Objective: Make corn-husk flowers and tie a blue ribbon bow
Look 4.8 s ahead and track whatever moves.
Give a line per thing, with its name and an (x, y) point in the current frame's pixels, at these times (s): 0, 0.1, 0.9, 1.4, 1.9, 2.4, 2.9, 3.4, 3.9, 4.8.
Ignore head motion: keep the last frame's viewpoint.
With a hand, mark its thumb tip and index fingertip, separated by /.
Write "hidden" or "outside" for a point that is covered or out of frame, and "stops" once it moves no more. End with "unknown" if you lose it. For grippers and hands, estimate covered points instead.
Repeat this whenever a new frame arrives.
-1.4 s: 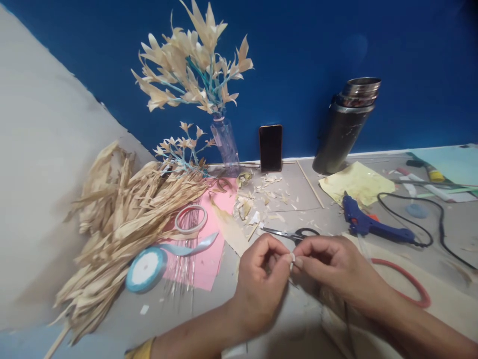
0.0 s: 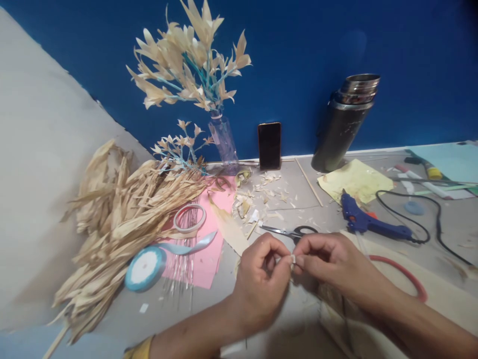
left hand: (286, 258)/(287, 268) (287, 257)/(287, 266) (302, 259)/(291, 260) (287, 252)/(288, 255) (285, 258)/(294, 263) (286, 256)/(296, 263) (287, 259)/(298, 264) (288, 258)/(299, 266) (285, 256)/(296, 263) (290, 258)/(300, 262)
right hand: (297, 264)/(295, 272) (297, 263)/(296, 271) (299, 261)/(304, 273) (300, 255)/(303, 267) stops

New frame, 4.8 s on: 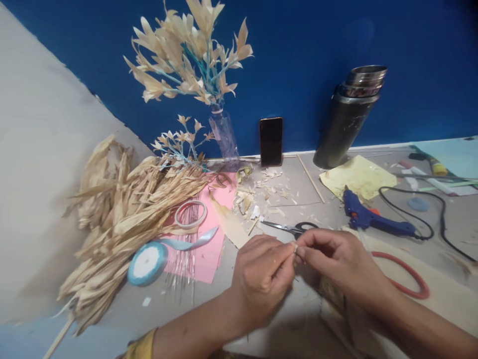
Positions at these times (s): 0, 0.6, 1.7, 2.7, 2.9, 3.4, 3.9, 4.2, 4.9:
small strip of white tape: (295, 247) (295, 248) (298, 248) (305, 249) (308, 235) (306, 226) (308, 226) (309, 232) (309, 238)
left hand: (291, 253)/(302, 257) (290, 253)/(303, 255) (293, 253)/(307, 253) (285, 232)/(289, 231) (276, 223)/(287, 222) (297, 228)/(309, 232) (299, 226)/(312, 233) (301, 233)/(314, 236) (302, 238)/(315, 247)
right hand: (299, 251)/(297, 262) (297, 249)/(296, 260) (300, 249)/(303, 261) (311, 247)/(316, 260) (317, 236)/(321, 251) (313, 227)/(308, 240) (316, 226)/(308, 237) (316, 231)/(311, 244) (316, 235)/(314, 251)

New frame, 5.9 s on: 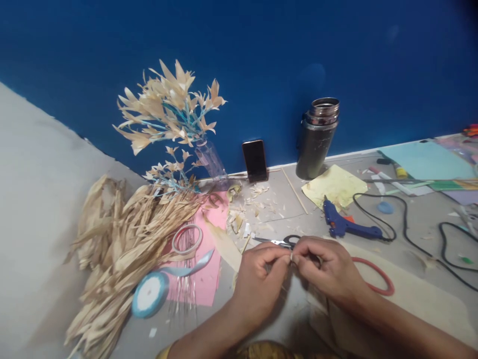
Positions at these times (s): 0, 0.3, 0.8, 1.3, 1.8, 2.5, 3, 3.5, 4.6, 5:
small strip of white tape: (291, 257) (289, 255) (292, 253) (291, 246) (291, 248) (289, 244) (291, 243) (289, 243) (280, 243) (278, 242)
left hand: (287, 258)/(301, 265) (285, 255)/(298, 260) (286, 258)/(302, 256) (284, 257)/(301, 244) (285, 261)/(303, 250) (280, 262)/(292, 242) (280, 260)/(293, 240) (285, 256)/(294, 241) (272, 237)/(276, 257) (276, 242)/(272, 253)
right hand: (298, 254)/(297, 268) (295, 253)/(294, 266) (297, 251)/(298, 263) (296, 248)/(291, 257) (296, 250)/(293, 260) (293, 246)/(288, 255) (295, 244)/(291, 255) (294, 242)/(291, 253) (298, 249)/(283, 247) (299, 245)/(281, 239)

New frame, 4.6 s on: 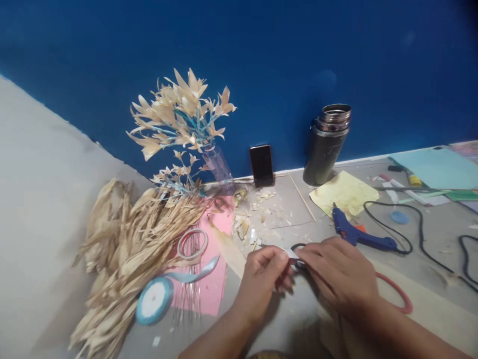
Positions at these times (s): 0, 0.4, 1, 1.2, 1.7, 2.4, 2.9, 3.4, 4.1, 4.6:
small strip of white tape: (290, 253) (288, 252) (281, 244) (297, 257) (296, 260) (297, 261) (293, 270) (293, 269) (292, 265) (292, 265)
left hand: (282, 247)/(285, 268) (287, 252)/(282, 263) (269, 247)/(269, 271) (288, 259)/(284, 286) (285, 253)/(284, 275) (296, 263)/(291, 268) (295, 270)/(290, 273) (297, 272)/(289, 275) (299, 268)/(291, 273) (294, 269)/(292, 274)
right hand: (309, 260)/(294, 257) (310, 256)/(291, 250) (321, 242)/(312, 226) (294, 259)/(295, 258) (292, 263)/(296, 265) (293, 256)/(296, 259) (295, 266)/(294, 270) (293, 265)/(293, 269) (298, 264)/(293, 268) (298, 263)/(292, 267)

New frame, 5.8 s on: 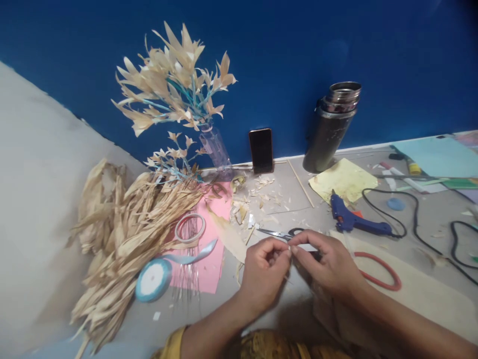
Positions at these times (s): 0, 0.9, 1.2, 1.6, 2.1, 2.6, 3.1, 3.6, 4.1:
small strip of white tape: (290, 247) (290, 251) (289, 252) (294, 249) (288, 252) (291, 255) (290, 255) (289, 257) (293, 261)
left hand: (288, 253)/(291, 257) (288, 256)/(292, 265) (288, 256)/(289, 263) (281, 250)/(280, 254) (284, 258)/(288, 266) (288, 258)/(291, 265) (285, 258)/(290, 266) (285, 256)/(288, 266) (287, 260)/(292, 271)
right hand: (297, 246)/(290, 250) (297, 250)/(292, 255) (295, 250)/(289, 256) (299, 237)/(290, 237) (296, 250)/(290, 258) (298, 250)/(296, 261) (295, 252)/(293, 264) (296, 250)/(294, 261) (300, 253)/(300, 265)

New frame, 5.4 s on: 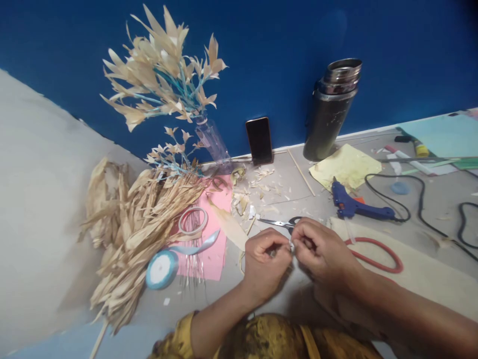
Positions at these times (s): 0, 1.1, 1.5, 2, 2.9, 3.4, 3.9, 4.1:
small strip of white tape: (292, 245) (287, 231) (285, 235) (288, 233) (284, 232) (288, 242) (292, 248) (292, 248)
left hand: (287, 246)/(293, 255) (272, 229)/(285, 247) (284, 235)/(282, 247) (289, 237)/(288, 245) (282, 234)/(283, 244) (288, 244)/(284, 258) (291, 249)/(287, 263) (292, 250)/(286, 265)
right hand: (299, 241)/(299, 249) (293, 224)/(296, 238) (292, 231)/(292, 239) (295, 230)/(293, 231) (300, 218)/(300, 221) (294, 223)/(288, 251) (291, 247)/(302, 256) (292, 250)/(303, 254)

